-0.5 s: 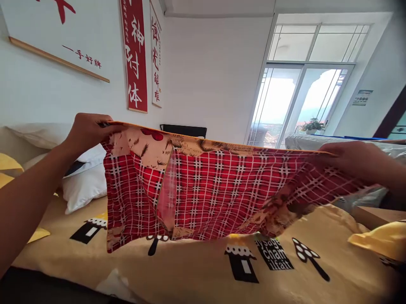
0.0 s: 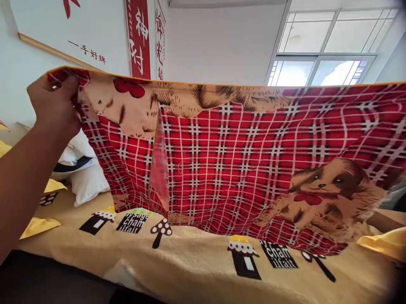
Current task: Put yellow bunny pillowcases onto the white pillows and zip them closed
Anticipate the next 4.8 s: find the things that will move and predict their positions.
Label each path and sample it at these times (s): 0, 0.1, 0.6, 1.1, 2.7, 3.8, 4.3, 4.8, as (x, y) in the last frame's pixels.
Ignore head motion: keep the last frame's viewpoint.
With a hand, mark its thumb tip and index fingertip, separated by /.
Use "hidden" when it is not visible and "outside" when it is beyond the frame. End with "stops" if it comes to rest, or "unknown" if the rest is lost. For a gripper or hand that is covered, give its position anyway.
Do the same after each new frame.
red plaid puppy pillowcase: (228, 160) (228, 161) (229, 231) (207, 222) (208, 244) (211, 237) (216, 242) (212, 241)
left hand: (76, 77)/(75, 76) (64, 67)/(66, 68) (146, 155)/(146, 158) (161, 185)/(160, 187) (167, 183)/(163, 175) (146, 214)/(142, 208) (126, 234)/(123, 231) (164, 242)/(172, 230)

